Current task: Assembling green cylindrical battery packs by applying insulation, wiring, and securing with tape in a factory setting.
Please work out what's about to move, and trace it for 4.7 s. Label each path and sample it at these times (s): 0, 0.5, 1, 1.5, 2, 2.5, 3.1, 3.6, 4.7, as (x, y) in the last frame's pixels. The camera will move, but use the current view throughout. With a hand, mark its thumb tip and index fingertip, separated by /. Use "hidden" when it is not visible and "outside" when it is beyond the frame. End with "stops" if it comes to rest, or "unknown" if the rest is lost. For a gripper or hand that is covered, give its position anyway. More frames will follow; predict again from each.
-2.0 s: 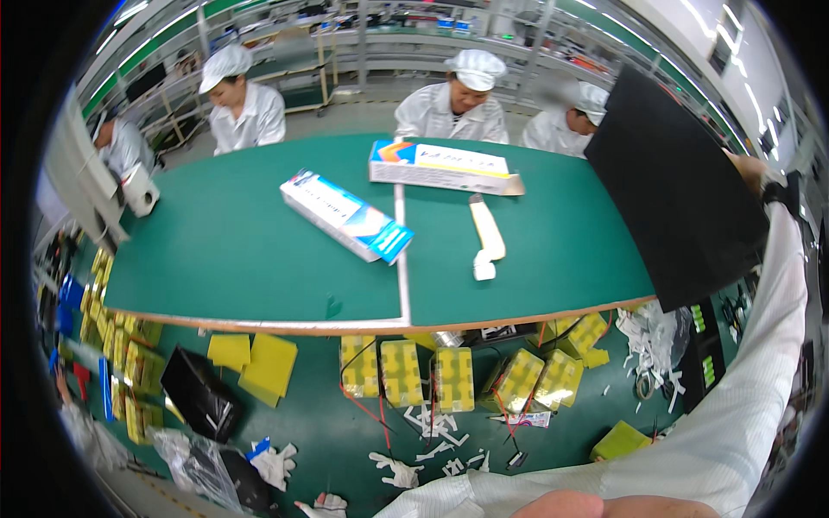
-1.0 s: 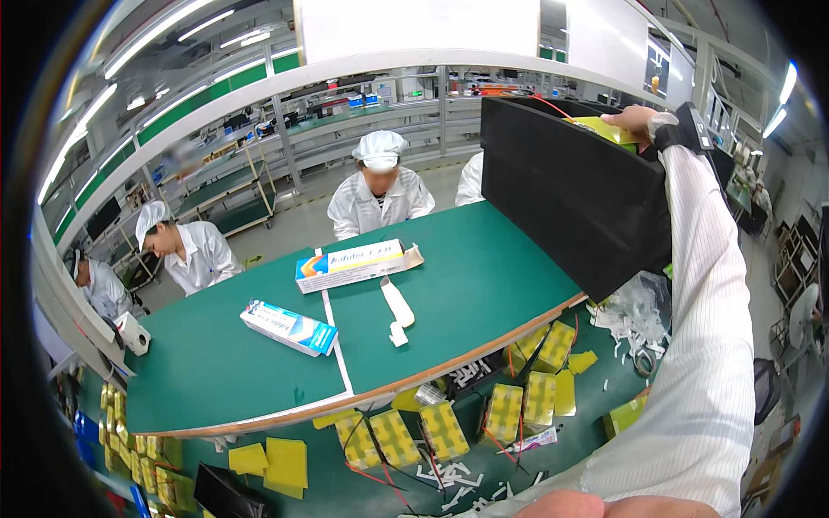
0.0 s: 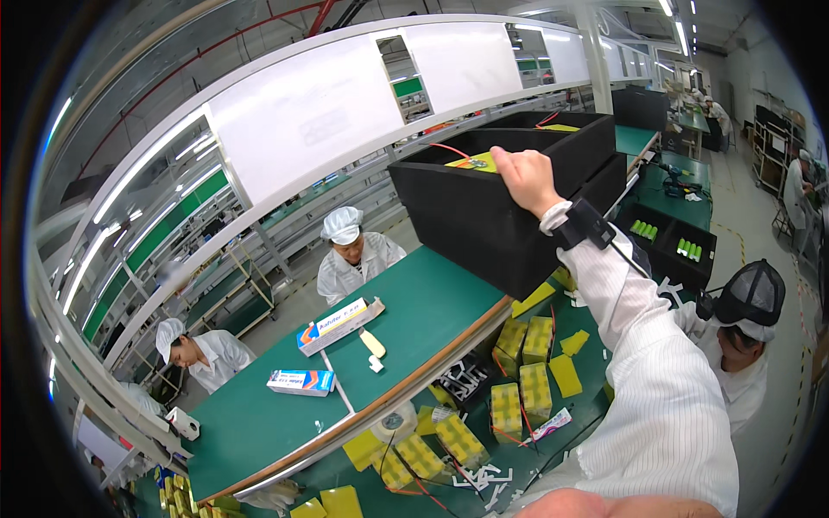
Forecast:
green cylindrical-cell battery pack with yellow board and wires: (477, 163) (477, 163) hidden hidden hidden hidden (504, 127) (495, 142) (498, 143)
right hand: (494, 151)/(504, 175) (480, 145)/(509, 157) (517, 141)/(530, 159) (502, 150)/(510, 168) (501, 113)/(508, 141) (491, 130)/(497, 147) (499, 121)/(507, 129) (490, 131)/(500, 135) (500, 154)/(514, 133)

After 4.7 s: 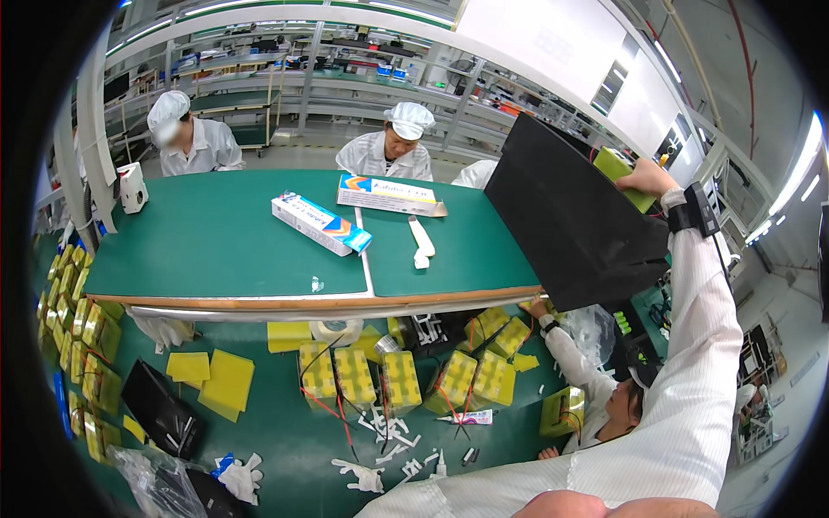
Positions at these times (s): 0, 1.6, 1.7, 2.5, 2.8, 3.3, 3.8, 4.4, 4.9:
green cylindrical-cell battery pack with yellow board and wires: (624, 179) (350, 415) (311, 444) (302, 470) (300, 473) (309, 478) stops
left hand: outside outside/(322, 487) outside/(318, 480) outside/(279, 501) outside/(286, 507) outside/(286, 504) (287, 515)/(276, 499) (282, 504)/(272, 489) outside
right hand: (617, 186)/(633, 182) (450, 435)/(427, 342) (398, 463)/(339, 386) (320, 485)/(313, 452) (319, 494)/(313, 450) (355, 501)/(349, 474) outside/(374, 517) outside outside

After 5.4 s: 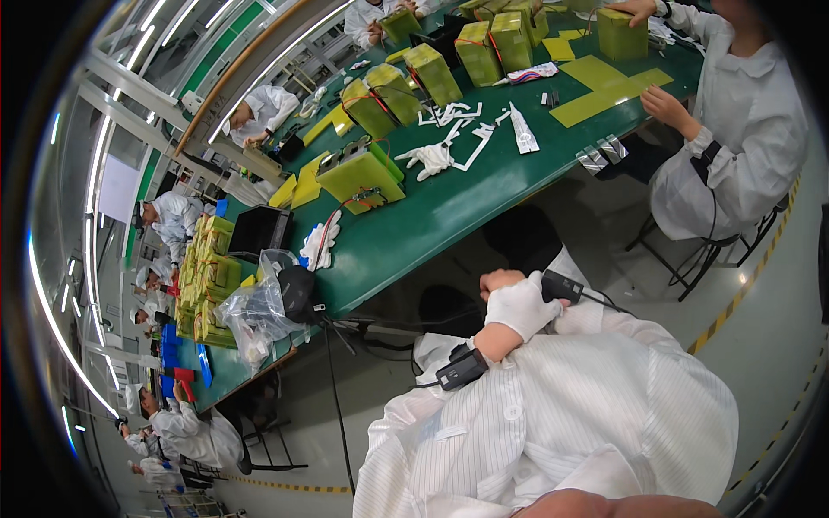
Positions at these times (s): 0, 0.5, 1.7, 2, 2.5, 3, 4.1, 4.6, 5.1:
green cylindrical-cell battery pack with yellow board and wires: (361, 177) (361, 177) (361, 177) (369, 178) (375, 176) (369, 175) (333, 211) (326, 212) (333, 215)
left hand: (560, 303)/(534, 294) (548, 285)/(529, 283) (327, 205)/(351, 209) (341, 197)/(362, 216) (330, 205)/(359, 219) (337, 200)/(324, 188) (298, 224)/(312, 212) (288, 227)/(306, 216) (291, 232)/(308, 215)
right hand: (489, 296)/(498, 289) (493, 299)/(494, 298) (439, 180)/(443, 177) (410, 147)/(408, 147) (414, 153)/(407, 160) (413, 154)/(406, 161) (369, 186)/(374, 197) (360, 154)/(360, 145) (347, 145)/(342, 130)

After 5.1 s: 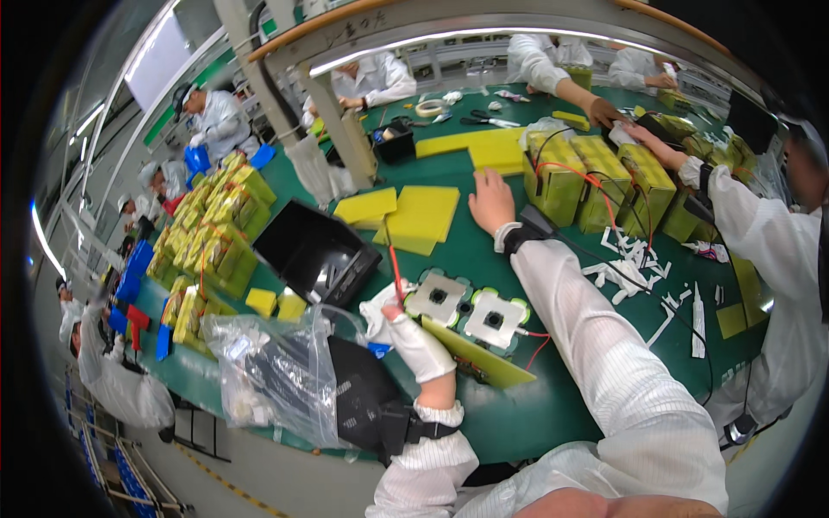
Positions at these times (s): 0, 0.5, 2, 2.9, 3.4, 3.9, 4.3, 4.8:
green cylindrical-cell battery pack with yellow board and wires: (471, 330) (455, 336) (450, 318) hidden hidden (469, 333) stops
T-shaped yellow insulation sheet: (494, 149) (487, 149) (610, 267) hidden hidden (621, 505) (598, 472) (584, 378)
left hand: (380, 308)/(410, 288) (367, 320)/(394, 303) (370, 295)/(393, 279) (617, 361)/(613, 309) outside outside/(581, 495) (556, 470)/(558, 444) (541, 390)/(535, 357)
right hand: (473, 195)/(478, 172) (469, 183)/(481, 173) (733, 148)/(706, 133) unknown

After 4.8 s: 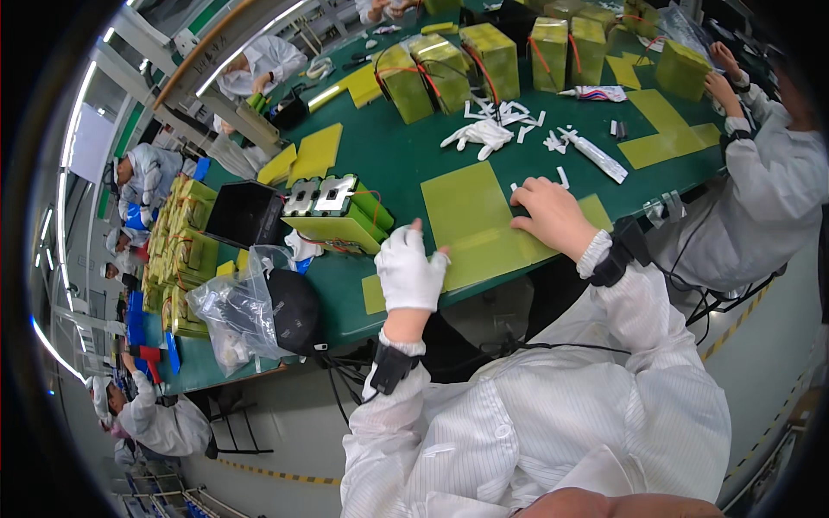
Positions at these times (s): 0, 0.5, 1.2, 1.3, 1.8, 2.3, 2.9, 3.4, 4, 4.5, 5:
green cylindrical-cell battery pack with yellow board and wires: (337, 215) (337, 215) (337, 215) (337, 215) (330, 212) (331, 212) (343, 203) (371, 164) (375, 153) (384, 151) (399, 147)
T-shaped yellow insulation sheet: (475, 233) (461, 216) (441, 203) (431, 197) (385, 239) stops
left hand: (436, 253)/(415, 224) (446, 296)/(437, 259) (427, 287)/(425, 261) (393, 292)/(386, 276) (343, 264)/(328, 255) (294, 221)/(298, 213) (310, 202)/(310, 203) (332, 129)/(324, 144) (288, 199)/(335, 209) (355, 164)/(357, 179) (394, 177)/(389, 167)
right hand: (520, 225)/(522, 208) (551, 261)/(545, 224) (526, 243)/(514, 212) (493, 245)/(479, 212) (366, 261)/(372, 188) (372, 248)/(374, 198) (379, 236)/(382, 187) (399, 184)/(403, 169) (415, 156)/(406, 156) (419, 161)/(413, 162) (448, 148)/(443, 135)

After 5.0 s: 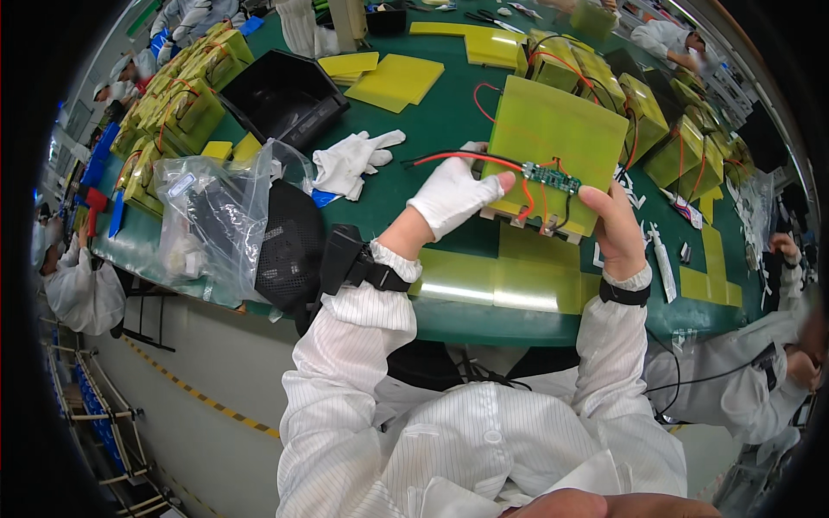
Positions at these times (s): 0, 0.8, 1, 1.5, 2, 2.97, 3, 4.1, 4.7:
green cylindrical-cell battery pack with yellow board and wires: (553, 155) (569, 196) (561, 194) (559, 200) (536, 187) (502, 203) (500, 202) (546, 233) (585, 229)
left hand: (515, 177)/(498, 154) (533, 224)/(515, 176) (537, 220)/(516, 192) (533, 219)/(510, 200) (505, 215)/(500, 175) (457, 228)/(468, 184) (459, 230)/(470, 184) (502, 196)/(525, 188) (547, 203)/(577, 182)
right hand: (584, 188)/(572, 165) (593, 227)/(584, 189) (595, 217)/(578, 197) (591, 217)/(573, 202) (565, 229)/(576, 175) (534, 279)/(573, 198) (534, 277)/(572, 199) (570, 248)/(591, 192) (562, 292)/(628, 192)

